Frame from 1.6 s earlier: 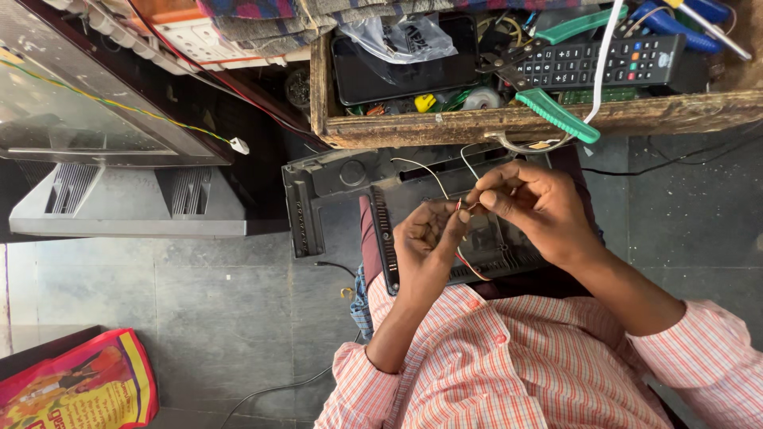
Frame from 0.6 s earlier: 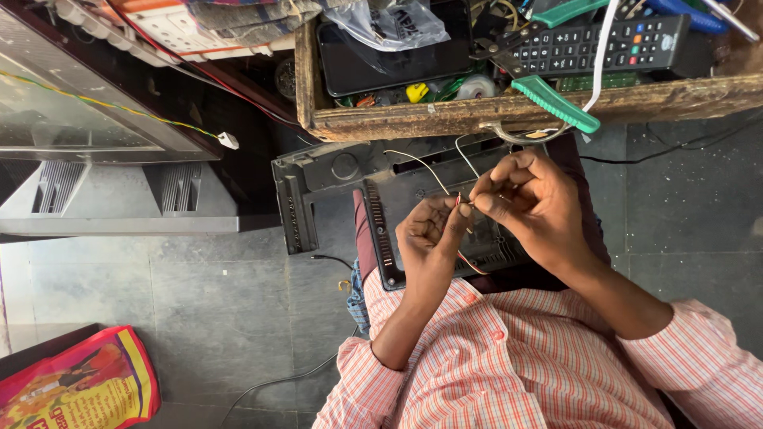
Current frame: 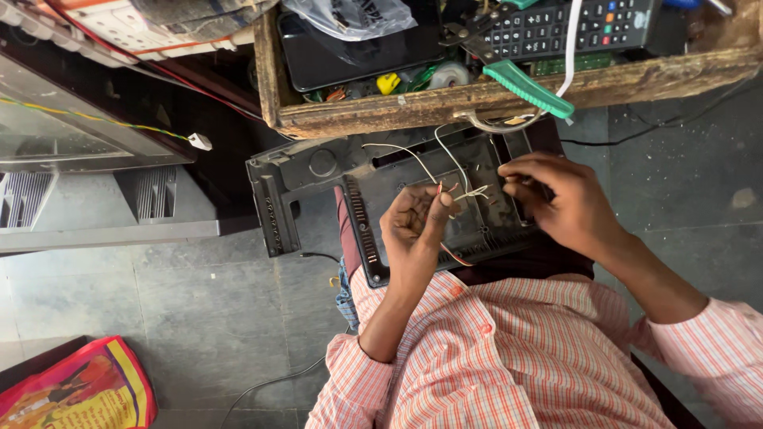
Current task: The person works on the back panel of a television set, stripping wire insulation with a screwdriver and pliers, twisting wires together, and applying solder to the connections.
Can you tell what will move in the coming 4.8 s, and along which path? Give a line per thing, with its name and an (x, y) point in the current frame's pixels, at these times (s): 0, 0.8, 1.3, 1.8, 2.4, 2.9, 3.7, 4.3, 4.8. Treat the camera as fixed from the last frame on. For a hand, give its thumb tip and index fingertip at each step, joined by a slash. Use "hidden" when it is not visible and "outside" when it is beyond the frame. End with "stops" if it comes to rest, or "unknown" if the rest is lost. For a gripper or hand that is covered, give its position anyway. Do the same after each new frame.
bundle of thin white and red wires: (447, 195) (453, 198) (458, 203) (457, 207) (462, 208) (464, 209) (465, 208) (425, 191) (448, 204)
left hand: (445, 198)/(444, 197) (475, 200)/(471, 191) (477, 206)/(474, 198) (475, 210)/(475, 200) (479, 213)/(478, 206) (480, 213)/(475, 208) (483, 209)/(476, 206) (443, 195)/(439, 191) (469, 204)/(464, 203)
right hand: (506, 188)/(502, 171) (489, 188)/(485, 174) (485, 200)/(482, 188) (497, 199)/(494, 163) (487, 209)/(481, 193) (495, 207)/(485, 195) (516, 217)/(500, 199) outside outside

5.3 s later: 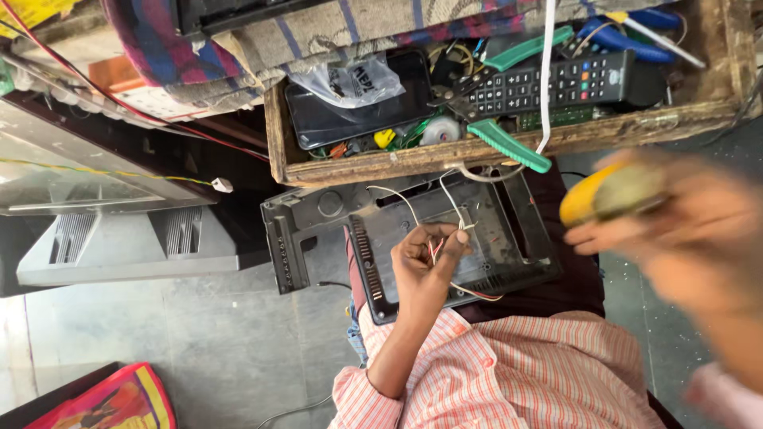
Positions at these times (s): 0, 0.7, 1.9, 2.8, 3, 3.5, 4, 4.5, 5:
small round yellow tin of soldering flux: (610, 193) (479, 230) (469, 240) (466, 248) (455, 246) (451, 241) (452, 244) (453, 236) (445, 239)
left hand: (462, 235)/(460, 236) (459, 240)/(457, 236) (459, 244)/(462, 243) (448, 256)/(434, 236) (444, 261)/(434, 249) (440, 243)/(432, 248) (437, 241)/(428, 248) (447, 249)/(440, 250) (440, 247)/(437, 248)
right hand: (625, 221)/(619, 149) (481, 251)/(496, 206) (480, 254)/(487, 217) (483, 262)/(494, 221) (468, 259)/(474, 221) (466, 256)/(469, 216) (466, 260)/(470, 221) (476, 248)/(471, 216) (485, 251)/(460, 230)

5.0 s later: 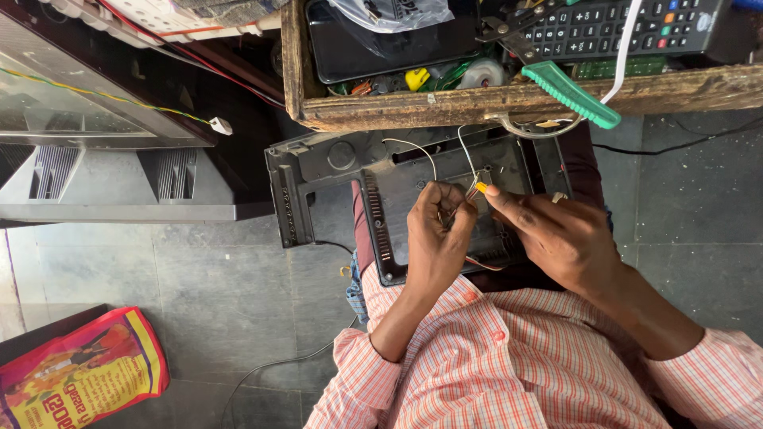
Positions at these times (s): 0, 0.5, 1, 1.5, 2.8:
bundle of thin white and red wires: (461, 200) (424, 221) (395, 256) (540, 160) (540, 160)
small round yellow tin of soldering flux: (486, 191) (661, 158) outside hidden hidden
left hand: (465, 204)/(461, 205) (430, 240)/(425, 233) (391, 245)/(370, 234) (471, 130)/(460, 78) (435, 115)/(439, 92)
right hand: (512, 214)/(493, 186) (590, 187)/(643, 113) outside unknown

